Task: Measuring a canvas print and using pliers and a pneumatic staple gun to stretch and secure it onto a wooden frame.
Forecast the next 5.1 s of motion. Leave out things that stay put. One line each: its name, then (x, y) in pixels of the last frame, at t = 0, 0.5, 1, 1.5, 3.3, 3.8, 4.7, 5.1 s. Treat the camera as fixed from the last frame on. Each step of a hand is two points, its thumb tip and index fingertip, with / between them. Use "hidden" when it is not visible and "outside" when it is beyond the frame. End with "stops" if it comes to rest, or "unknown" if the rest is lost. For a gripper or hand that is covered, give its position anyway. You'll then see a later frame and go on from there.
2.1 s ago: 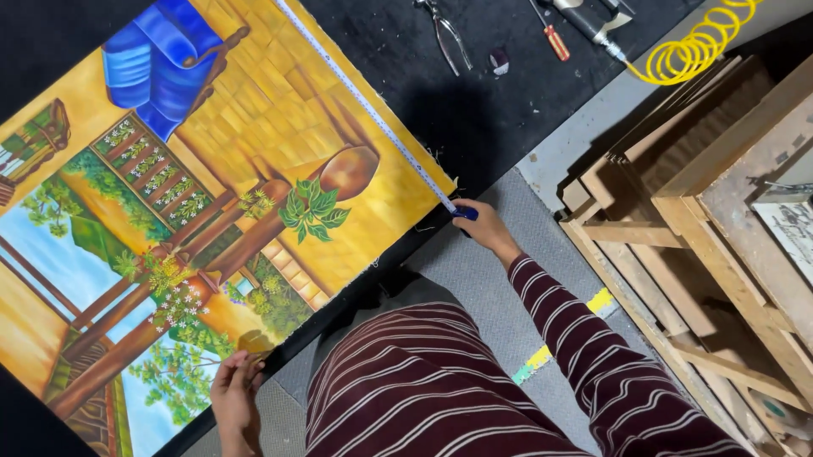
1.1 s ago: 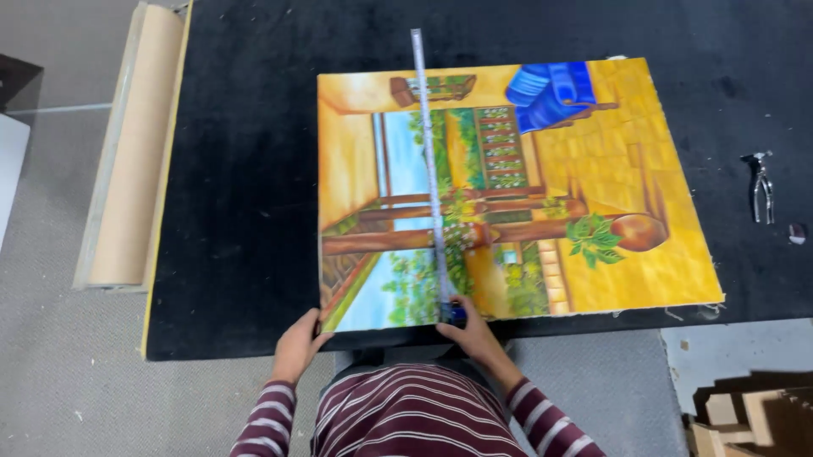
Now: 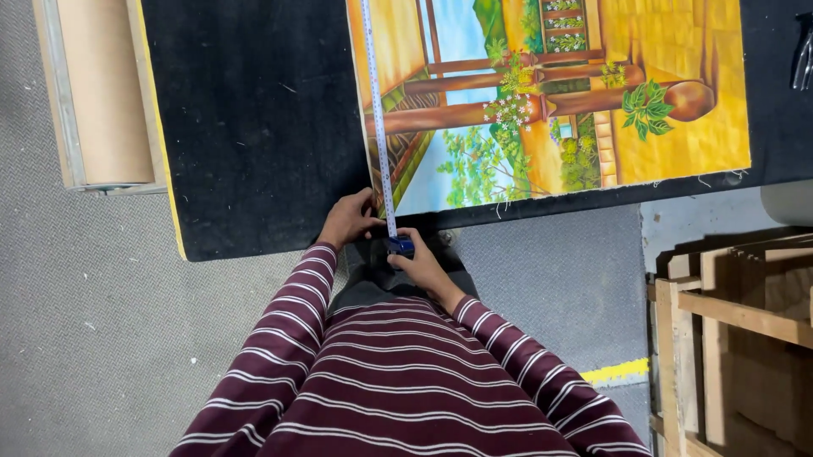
blue tape measure: (401, 246) (421, 243) (573, 238) (680, 172) (782, 145) (795, 3) outside outside
left hand: (385, 228)/(374, 212) (384, 229)/(373, 212) (382, 226)/(373, 211) (368, 203)/(369, 198) (369, 195)/(370, 197) (353, 54)/(324, 48) outside unknown
right hand: (385, 258)/(395, 233) (413, 258)/(411, 228) (576, 256)/(554, 225) (675, 187)/(643, 174) (768, 155)/(745, 151) (759, 31)/(740, 23) outside outside

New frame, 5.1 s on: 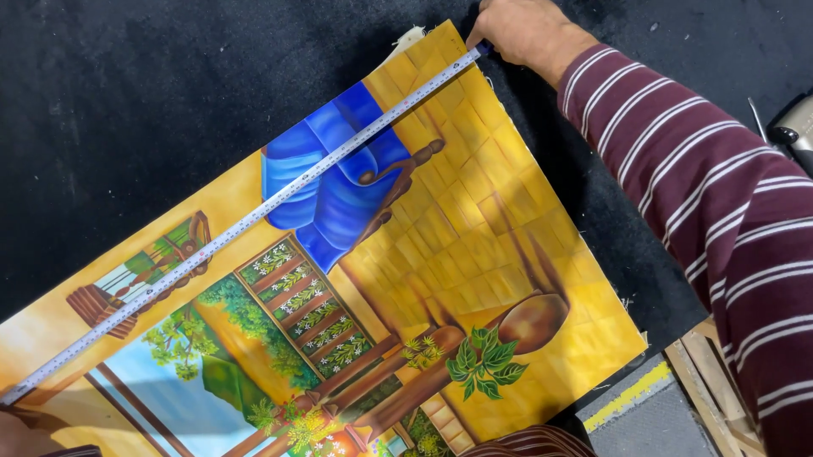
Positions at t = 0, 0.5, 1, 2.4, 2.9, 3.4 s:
blue tape measure: (484, 48) (481, 45) (482, 43) hidden hidden outside

